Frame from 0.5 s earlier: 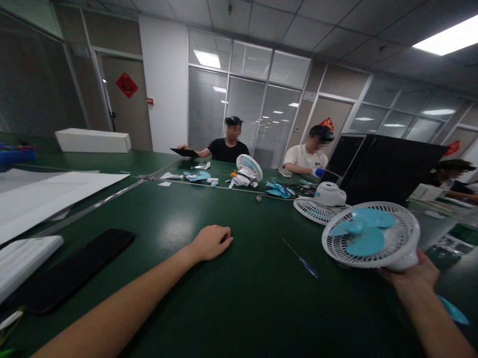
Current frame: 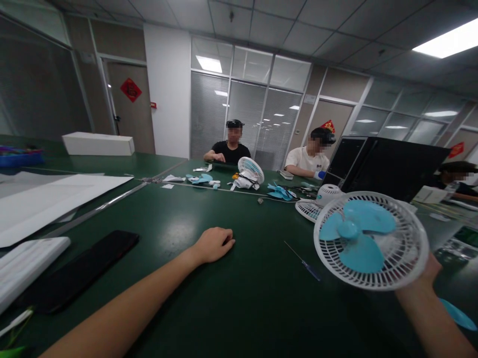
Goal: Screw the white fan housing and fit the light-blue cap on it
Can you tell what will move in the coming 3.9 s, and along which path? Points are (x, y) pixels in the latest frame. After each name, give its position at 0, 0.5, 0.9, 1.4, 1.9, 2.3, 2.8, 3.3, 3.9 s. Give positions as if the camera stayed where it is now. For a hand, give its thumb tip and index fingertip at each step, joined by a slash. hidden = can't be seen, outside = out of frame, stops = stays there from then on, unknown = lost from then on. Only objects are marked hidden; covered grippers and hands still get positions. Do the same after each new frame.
white fan with light-blue blades: (339, 250) (267, 270) (255, 290) stops
left hand: (233, 242)/(229, 247) (235, 226)/(237, 228) (239, 229)/(244, 234) (243, 238)/(247, 241) (242, 238)/(246, 242) (241, 237)/(247, 239) (241, 238)/(247, 239) (250, 214)/(258, 216) (265, 242)/(270, 245)

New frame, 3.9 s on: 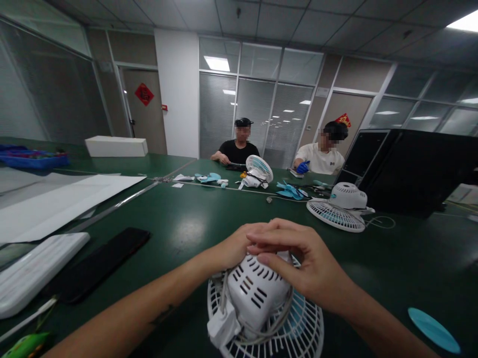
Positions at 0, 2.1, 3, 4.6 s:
purple-handled screwdriver: hidden (308, 210) (294, 212) (284, 224)
left hand: (273, 243)/(279, 247) (274, 267)/(290, 250) (276, 260)/(290, 249) (266, 269)/(280, 255)
right hand: (256, 253)/(242, 243) (323, 171)/(307, 176) (307, 180)/(303, 177) (281, 223)/(290, 172)

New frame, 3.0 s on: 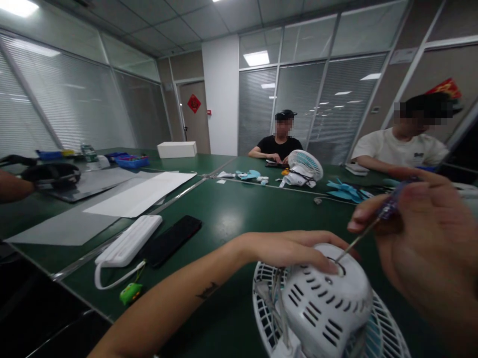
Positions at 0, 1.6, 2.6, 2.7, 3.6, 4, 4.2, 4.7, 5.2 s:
purple-handled screwdriver: (376, 221) (375, 238) (375, 240) (377, 241) (389, 244) (395, 248) (397, 254) (391, 249) (395, 251)
left hand: (344, 279)/(362, 267) (331, 287)/(348, 274) (338, 292)/(371, 264) unknown
right hand: (400, 178)/(391, 174) (362, 234)/(390, 166) (363, 233)/(388, 186) (378, 225)/(383, 187) (400, 225)/(391, 184) (409, 225)/(394, 177) (404, 241)/(399, 194) (416, 230)/(401, 187) (387, 236)/(413, 192)

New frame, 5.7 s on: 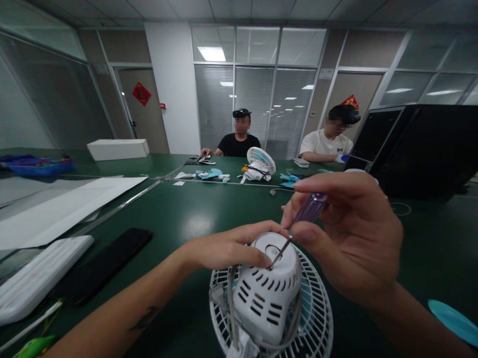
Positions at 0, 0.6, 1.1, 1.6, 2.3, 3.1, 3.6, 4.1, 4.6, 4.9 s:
purple-handled screwdriver: (296, 230) (290, 229) (288, 230) (296, 233) (315, 207) (333, 290) stops
light-blue round cap: hidden hidden hidden hidden hidden hidden (465, 327) hidden (279, 252) (278, 252)
left hand: (274, 267)/(290, 247) (274, 265)/(290, 247) (273, 269)/(284, 252) (273, 269)/(284, 248) (274, 273)/(293, 243) (279, 270)/(293, 243) (280, 266)/(294, 243) (274, 321)/(289, 241) (281, 329)/(303, 249) (286, 332)/(310, 251)
right hand: (291, 223)/(293, 185) (300, 211)/(290, 182) (299, 213)/(284, 177) (288, 218)/(294, 187) (309, 181)/(324, 162) (319, 236)/(317, 228) (442, 323)/(435, 305) (374, 262)/(358, 238) (280, 279)/(265, 240) (284, 280)/(265, 243)

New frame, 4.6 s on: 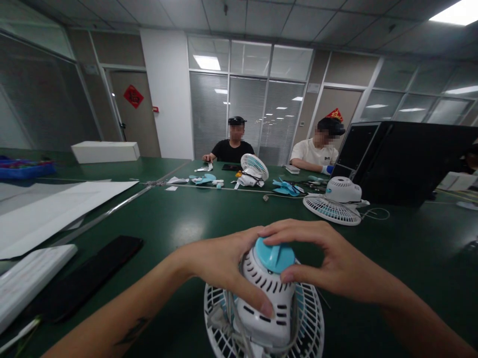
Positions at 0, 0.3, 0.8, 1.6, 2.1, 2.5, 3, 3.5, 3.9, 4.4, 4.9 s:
light-blue round cap: (274, 255) (274, 254) (270, 258) (269, 256) (273, 257) (270, 259) (278, 264) (271, 255) (271, 260) (265, 259) (263, 263)
left hand: (276, 328)/(296, 251) (281, 330)/(302, 253) (276, 329)/(294, 251) (278, 324)/(291, 262) (281, 329)/(290, 261) (285, 291)/(285, 254) (291, 279)/(289, 250) (283, 272)/(287, 241) (277, 280)/(288, 251) (278, 254)/(286, 249) (274, 248)/(293, 262)
right hand: (275, 281)/(261, 244) (278, 282)/(260, 246) (279, 288)/(258, 254) (278, 284)/(268, 254) (275, 291)/(263, 257) (268, 261)/(262, 255) (288, 266)/(267, 238) (284, 284)/(282, 238) (282, 288)/(285, 238) (284, 279)/(287, 236) (283, 282)/(287, 238)

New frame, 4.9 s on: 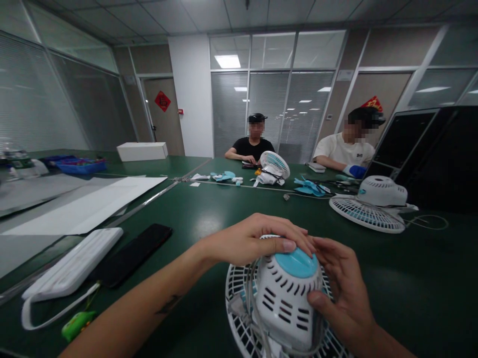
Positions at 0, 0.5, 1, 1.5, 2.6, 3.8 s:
light-blue round cap: (296, 261) (299, 253) (305, 255) (299, 254) (300, 257) (300, 262)
left hand: (301, 249)/(323, 266) (323, 258)/(308, 244) (325, 265)/(311, 257) (313, 255)/(311, 249) (305, 251)/(321, 247) (296, 250)/(329, 263)

